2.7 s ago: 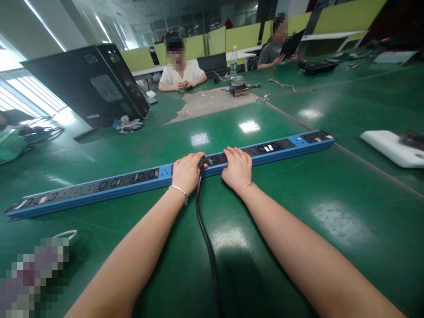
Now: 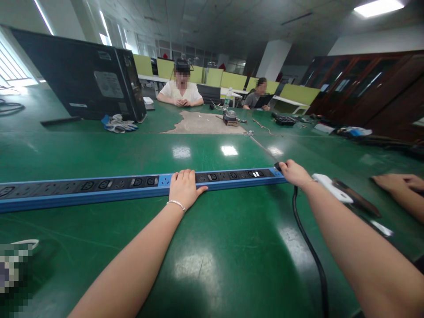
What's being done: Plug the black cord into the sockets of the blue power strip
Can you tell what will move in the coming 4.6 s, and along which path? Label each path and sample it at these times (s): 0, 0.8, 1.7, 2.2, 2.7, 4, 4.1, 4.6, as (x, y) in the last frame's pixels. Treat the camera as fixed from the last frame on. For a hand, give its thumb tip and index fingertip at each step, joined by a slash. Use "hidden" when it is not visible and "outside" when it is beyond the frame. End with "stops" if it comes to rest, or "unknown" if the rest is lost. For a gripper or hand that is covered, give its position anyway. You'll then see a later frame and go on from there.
black power cord with plug: (304, 234) (300, 238) (313, 239) (310, 243) (311, 242) (302, 233) (305, 231) (278, 243)
right hand: (280, 163)/(281, 168) (268, 168)/(273, 168) (286, 165)/(288, 170) (277, 169)/(281, 171) (280, 162)/(282, 166) (282, 158)/(283, 164) (279, 155)/(279, 162) (243, 169)/(248, 172)

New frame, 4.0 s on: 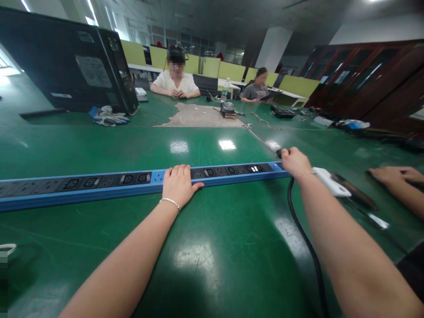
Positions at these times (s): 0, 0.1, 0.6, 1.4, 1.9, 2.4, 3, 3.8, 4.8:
black power cord with plug: (299, 228) (303, 226) (276, 238) (273, 247) (245, 243) (238, 245) (235, 240) (200, 244) (190, 250)
left hand: (202, 183)/(190, 167) (202, 184)/(190, 167) (202, 183)/(190, 167) (179, 185)/(168, 168) (179, 186)/(169, 169) (176, 185)/(165, 167) (170, 186)/(157, 169) (168, 183)/(153, 165) (161, 176)/(167, 167)
right hand: (281, 151)/(282, 158) (278, 148)/(278, 156) (241, 163)/(245, 167) (231, 152)/(234, 160) (200, 163)/(204, 163) (197, 167)/(200, 167) (197, 168)/(203, 167) (159, 165)/(163, 163) (190, 164)/(190, 166)

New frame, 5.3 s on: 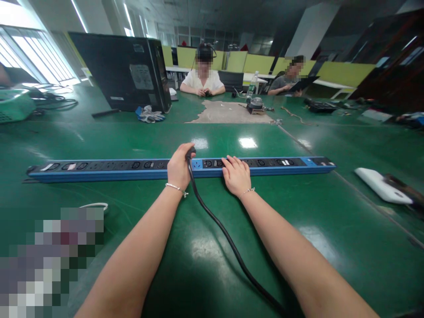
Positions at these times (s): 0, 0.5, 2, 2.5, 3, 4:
black power cord with plug: (222, 227) (166, 231) (200, 228) (200, 229) (200, 228) (252, 232)
left hand: (191, 155)/(194, 147) (158, 162)/(159, 154) (197, 162)/(198, 154) (198, 165)/(201, 158) (192, 169)/(195, 159) (201, 172)/(196, 160)
right hand: (224, 168)/(222, 160) (224, 168)/(222, 160) (224, 168)/(221, 159) (219, 167)/(217, 161) (194, 159)/(197, 161) (233, 157)/(234, 159)

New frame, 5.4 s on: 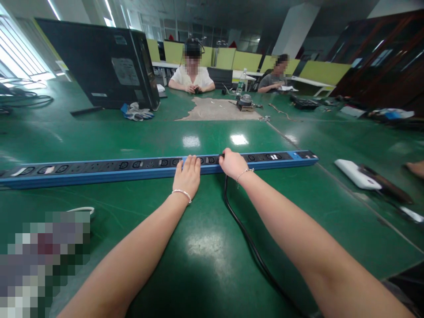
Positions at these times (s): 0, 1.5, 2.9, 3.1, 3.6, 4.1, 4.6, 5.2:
black power cord with plug: (241, 227) (291, 220) (311, 223) (323, 229) (321, 229) (338, 218) (335, 227) (322, 231)
right hand: (222, 157)/(224, 156) (270, 146)/(267, 146) (294, 140)/(289, 138) (298, 148)/(293, 147) (290, 153)/(287, 151) (314, 140)/(310, 137) (298, 153)/(294, 151) (285, 146)/(278, 145)

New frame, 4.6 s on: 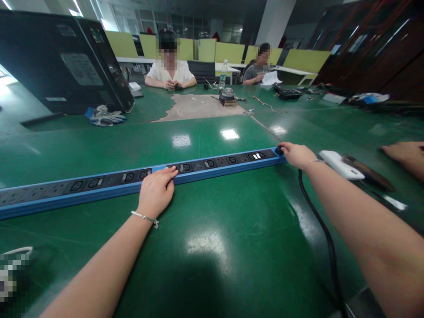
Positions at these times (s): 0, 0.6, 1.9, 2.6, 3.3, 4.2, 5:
black power cord with plug: (322, 224) (309, 233) (273, 238) (254, 237) (246, 235) (238, 230) (228, 222)
left hand: (171, 180)/(178, 173) (172, 180)/(179, 172) (173, 179)/(178, 172) (173, 179)/(179, 172) (172, 180)/(179, 172) (171, 179)/(179, 173) (167, 182)/(150, 168)
right hand: (282, 149)/(278, 147) (266, 144)/(260, 142) (223, 153)/(219, 152) (199, 156)/(200, 157) (198, 157)/(200, 156) (198, 160)/(200, 159) (200, 145)/(200, 143)

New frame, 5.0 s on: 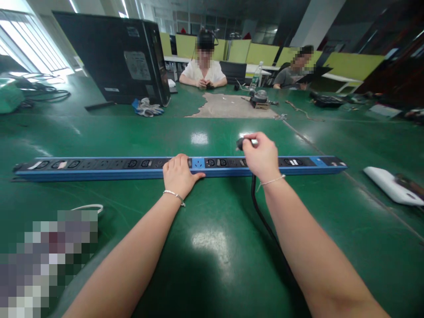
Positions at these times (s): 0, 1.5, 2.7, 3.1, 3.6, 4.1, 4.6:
black power cord with plug: (262, 220) (226, 238) (170, 236) (167, 237) (168, 236) (177, 235) (197, 225)
left hand: (203, 173)/(189, 159) (202, 164)/(203, 155) (157, 156)/(157, 147) (160, 164)/(161, 155) (162, 165)/(162, 157) (177, 158)/(176, 148) (199, 160)/(199, 152)
right hand: (242, 143)/(240, 142) (214, 167)/(209, 164) (215, 172)/(214, 159) (216, 173)/(214, 160) (218, 179)/(212, 162) (223, 170)/(217, 162) (231, 163)/(225, 164)

